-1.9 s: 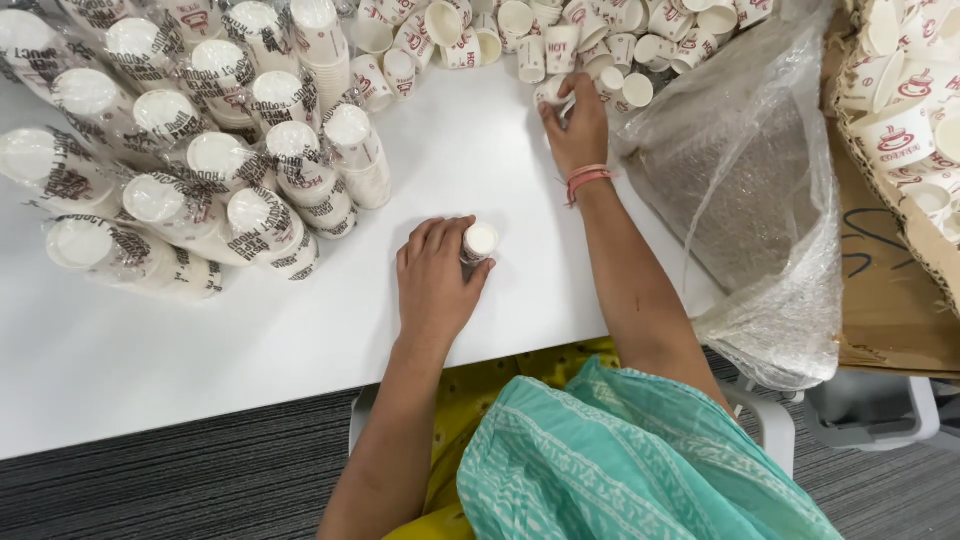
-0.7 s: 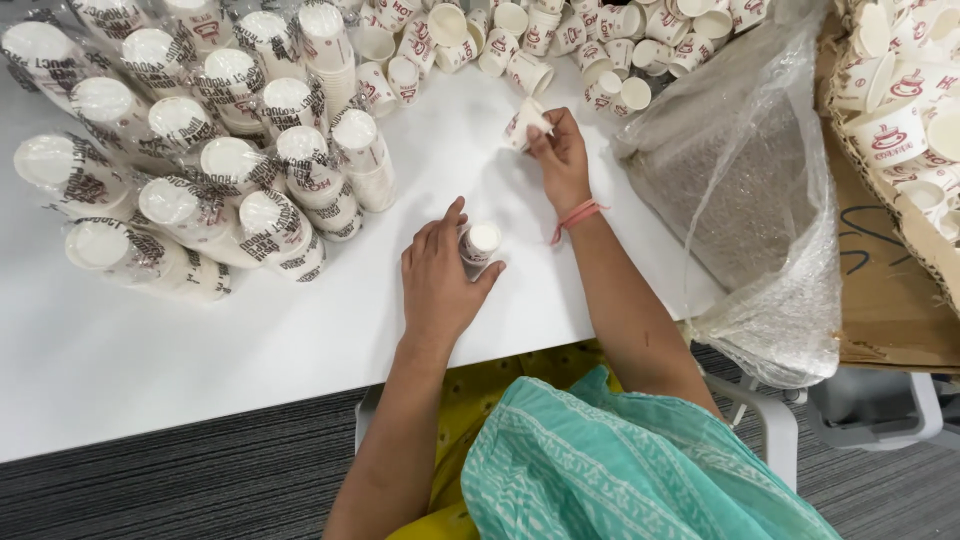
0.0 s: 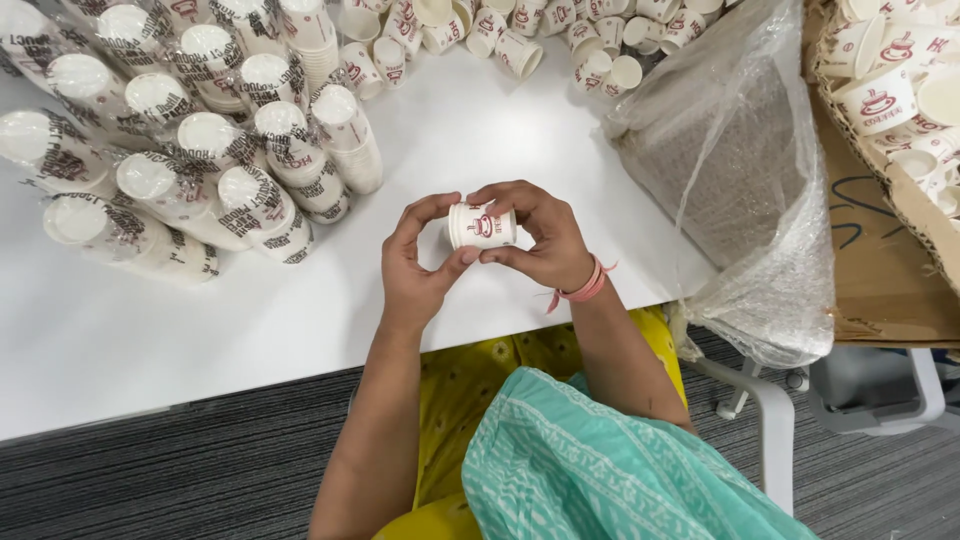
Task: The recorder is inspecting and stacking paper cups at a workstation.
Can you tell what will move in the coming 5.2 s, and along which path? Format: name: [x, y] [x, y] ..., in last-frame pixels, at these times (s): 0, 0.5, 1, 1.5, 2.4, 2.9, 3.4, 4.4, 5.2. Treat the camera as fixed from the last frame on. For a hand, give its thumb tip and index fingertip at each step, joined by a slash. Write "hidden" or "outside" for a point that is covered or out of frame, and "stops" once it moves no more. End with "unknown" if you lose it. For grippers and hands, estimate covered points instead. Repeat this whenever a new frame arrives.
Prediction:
white paper cup with red print: hidden hidden hidden hidden [466, 238] [466, 238] [459, 243] [379, 207] [483, 211]
white paper cup with red print: hidden hidden [440, 238] [447, 247] [452, 249] [452, 250] [446, 255] [378, 240] [392, 207]
left hand: [480, 249]/[449, 196] [484, 253]/[454, 198] [482, 252]/[445, 188] [493, 252]/[461, 203] [492, 255]/[460, 217] [489, 252]/[458, 215] [480, 254]/[451, 220] [391, 244]/[368, 196] [422, 225]/[396, 187]
right hand: [482, 257]/[486, 208] [496, 237]/[502, 171] [489, 237]/[490, 172] [484, 247]/[478, 192] [495, 241]/[488, 187] [496, 235]/[492, 186] [487, 235]/[481, 192] [474, 237]/[472, 186] [496, 228]/[500, 178]

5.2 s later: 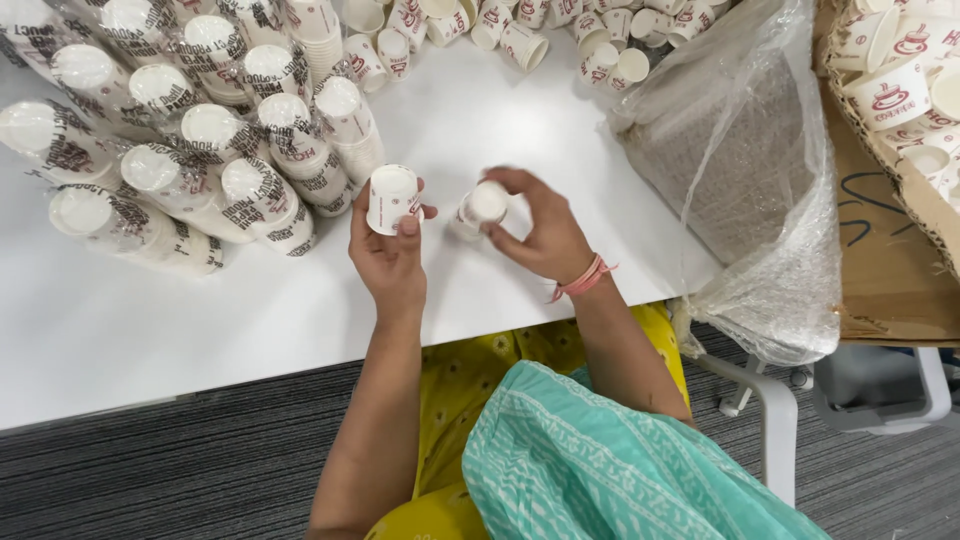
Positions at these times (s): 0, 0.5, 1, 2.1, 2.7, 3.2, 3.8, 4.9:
white paper cup with red print: [393, 199] [417, 196] [410, 187] [460, 215] [454, 214] [454, 214] hidden hidden
white paper cup with red print: hidden hidden hidden [387, 55] [385, 59] [464, 140] [453, 210] hidden
white paper cup with red print: [365, 62] [365, 62] [365, 62] [365, 62] [365, 62] [365, 62] [365, 62] [459, 193]
left hand: [423, 218]/[397, 179] [435, 211]/[415, 178] [416, 199]/[409, 174] [464, 247]/[424, 165] [469, 234]/[423, 163] [471, 235]/[416, 161] [480, 238]/[419, 160] [464, 225]/[426, 175]
right hand: [497, 221]/[501, 171] [482, 227]/[470, 181] [482, 224]/[457, 170] [483, 240]/[456, 181] [398, 103]/[371, 37] [469, 161]/[462, 124] [459, 176]/[441, 147] [469, 220]/[457, 169]

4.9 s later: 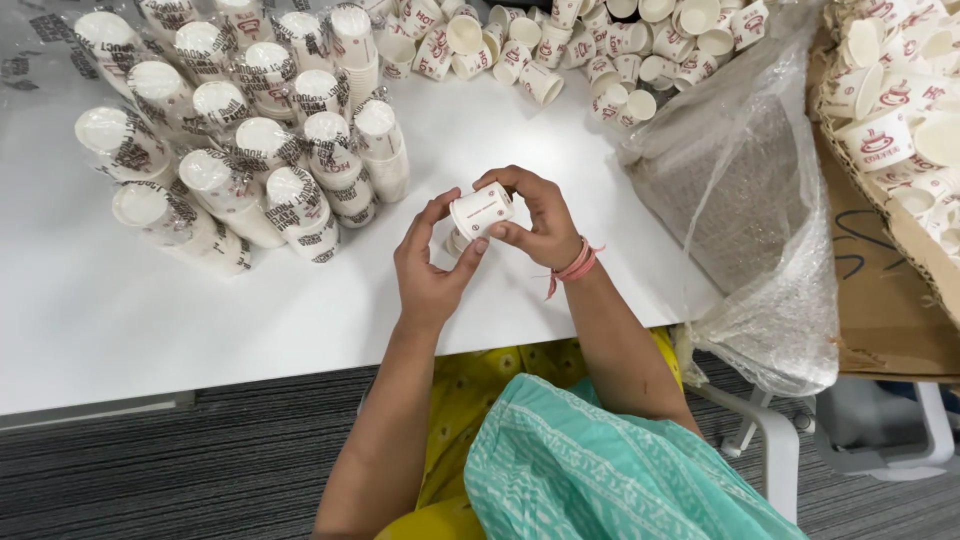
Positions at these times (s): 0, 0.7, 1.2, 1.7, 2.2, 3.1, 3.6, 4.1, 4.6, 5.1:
white paper cup with red print: [462, 220] [426, 200] [430, 201] [484, 209] [476, 242] [476, 242] hidden hidden hidden hidden
white paper cup with red print: [540, 84] [540, 84] [540, 84] [540, 84] [540, 84] [522, 230] [568, 197] [505, 228] [508, 237] hidden
white paper cup with red print: hidden hidden hidden hidden hidden [497, 238] [481, 227] [479, 234] [441, 200] [534, 223]
left hand: [485, 240]/[453, 193] [449, 226]/[398, 199] [452, 226]/[402, 201] [495, 248]/[434, 180] [489, 246]/[441, 183] [517, 269]/[487, 209] [488, 254]/[458, 208] [500, 260]/[466, 211] [465, 234]/[426, 196] [516, 268]/[477, 202]
right hand: [490, 235]/[481, 190] [492, 250]/[479, 201] [488, 237]/[459, 194] [491, 223]/[500, 181] [520, 146]/[527, 92] [529, 246]/[540, 193] [552, 221]/[571, 178] [505, 266]/[514, 199] [515, 240]/[521, 194] [521, 246]/[537, 202]

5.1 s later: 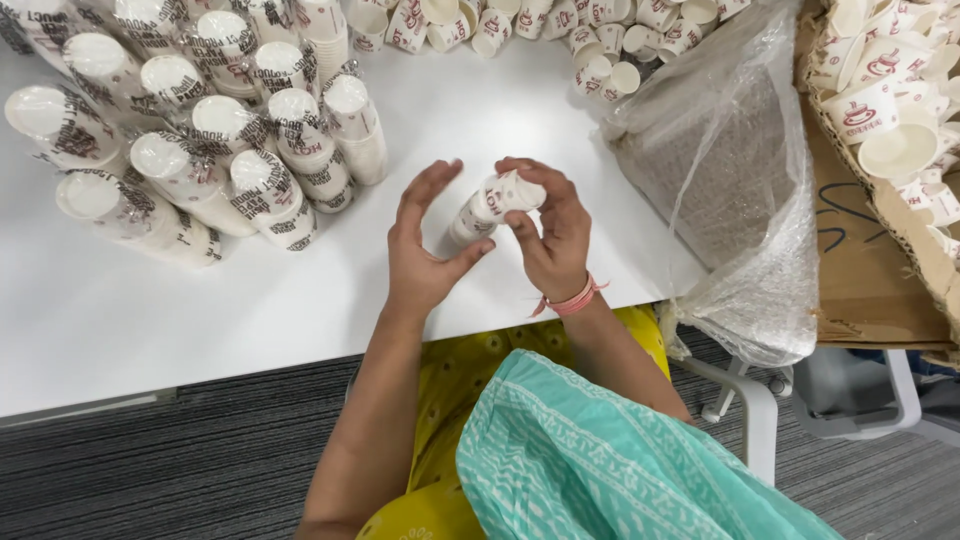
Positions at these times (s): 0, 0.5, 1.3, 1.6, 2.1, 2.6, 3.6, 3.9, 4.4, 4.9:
white paper cup with red print: [511, 195] [477, 215] [477, 215] hidden hidden hidden hidden hidden hidden hidden
white paper cup with red print: hidden hidden [518, 189] [487, 213] [487, 217] [487, 217] hidden hidden hidden hidden
white paper cup with red print: hidden hidden hidden hidden [563, 117] [526, 184] [496, 213] stops
white paper cup with red print: hidden hidden hidden hidden hidden hidden hidden [550, 109] [559, 155] [551, 193]
white paper cup with red print: hidden hidden hidden hidden hidden hidden [661, 15] [647, 59] [671, 89] [671, 89]
left hand: [493, 242]/[450, 173] [498, 242]/[455, 170] [499, 245]/[482, 195] [493, 246]/[479, 195] [510, 242]/[483, 194] [502, 247]/[479, 198] [512, 242]/[488, 194] stops
right hand: [497, 218]/[512, 172] [529, 150]/[543, 121] [525, 197]/[537, 168] [500, 231]/[500, 204] [557, 119]/[570, 87] [510, 197]/[510, 172] [558, 79]/[575, 40] [542, 119]/[544, 101] [542, 166]/[551, 142] [536, 216]/[560, 169]

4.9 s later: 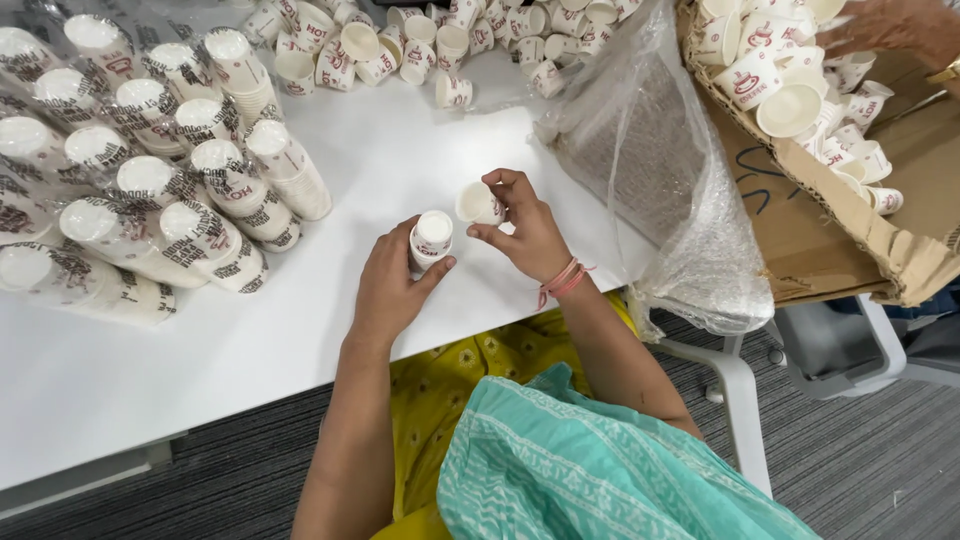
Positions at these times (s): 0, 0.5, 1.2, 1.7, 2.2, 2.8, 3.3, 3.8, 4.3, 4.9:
white paper cup with red print: [482, 204] [439, 214] [435, 234] [435, 234] hidden hidden hidden hidden hidden hidden
white paper cup with red print: [454, 91] [454, 91] [421, 102] [468, 172] [434, 228] [434, 228] [434, 228] [434, 228] [434, 228] hidden
white paper cup with red print: hidden hidden hidden hidden hidden [449, 102] [413, 231] [369, 233] [409, 266] [461, 211]
white paper cup with red print: hidden hidden hidden hidden hidden [436, 114] [440, 221] [518, 217] [457, 285] [488, 236]
left hand: [455, 260]/[421, 220] [452, 257]/[424, 217] [456, 253]/[427, 217] [453, 254]/[425, 218] [453, 255]/[418, 207] [456, 263]/[406, 197] [441, 277]/[381, 218] [380, 258]/[345, 224] [424, 282]/[357, 224] [422, 270]/[359, 209]
right hand: [471, 227]/[486, 180] [465, 196]/[432, 179] [438, 126]/[432, 92] [484, 175]/[479, 147] [435, 197]/[409, 164] [466, 102]/[453, 105] [453, 249]/[444, 231] [532, 191]/[517, 166] [432, 314]/[426, 245] [448, 245]/[457, 193]

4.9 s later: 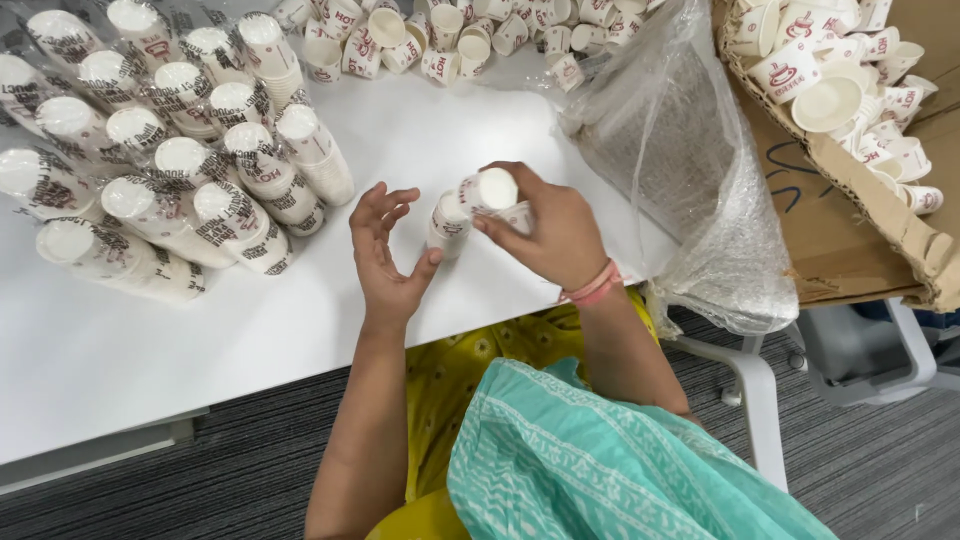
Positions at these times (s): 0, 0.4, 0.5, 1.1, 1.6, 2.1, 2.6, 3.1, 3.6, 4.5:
white paper cup with red print: [487, 192] [458, 209] [460, 205] [458, 207] [458, 207] hidden hidden hidden hidden hidden
white paper cup with red print: [513, 219] [481, 225] [489, 225] [487, 266] [496, 228] [441, 219] hidden hidden hidden hidden
white paper cup with red print: hidden hidden hidden hidden [430, 234] [394, 213] [456, 209] stops
left hand: [446, 251]/[387, 188] [477, 244]/[450, 182] [473, 235]/[451, 187] [470, 267]/[448, 238] [418, 259]/[412, 264] [377, 244]/[389, 243] [419, 245]/[412, 190] [472, 250]/[437, 186] [483, 251]/[439, 191] [477, 246]/[446, 198]
right hand: [473, 226]/[484, 175] [457, 238]/[467, 190] [464, 243]/[472, 188] [472, 279]/[473, 225] [484, 246]/[498, 201] [434, 247]/[422, 178] [467, 228]/[456, 190] [454, 247]/[447, 182] [543, 105]/[561, 55] [538, 107]/[549, 63]

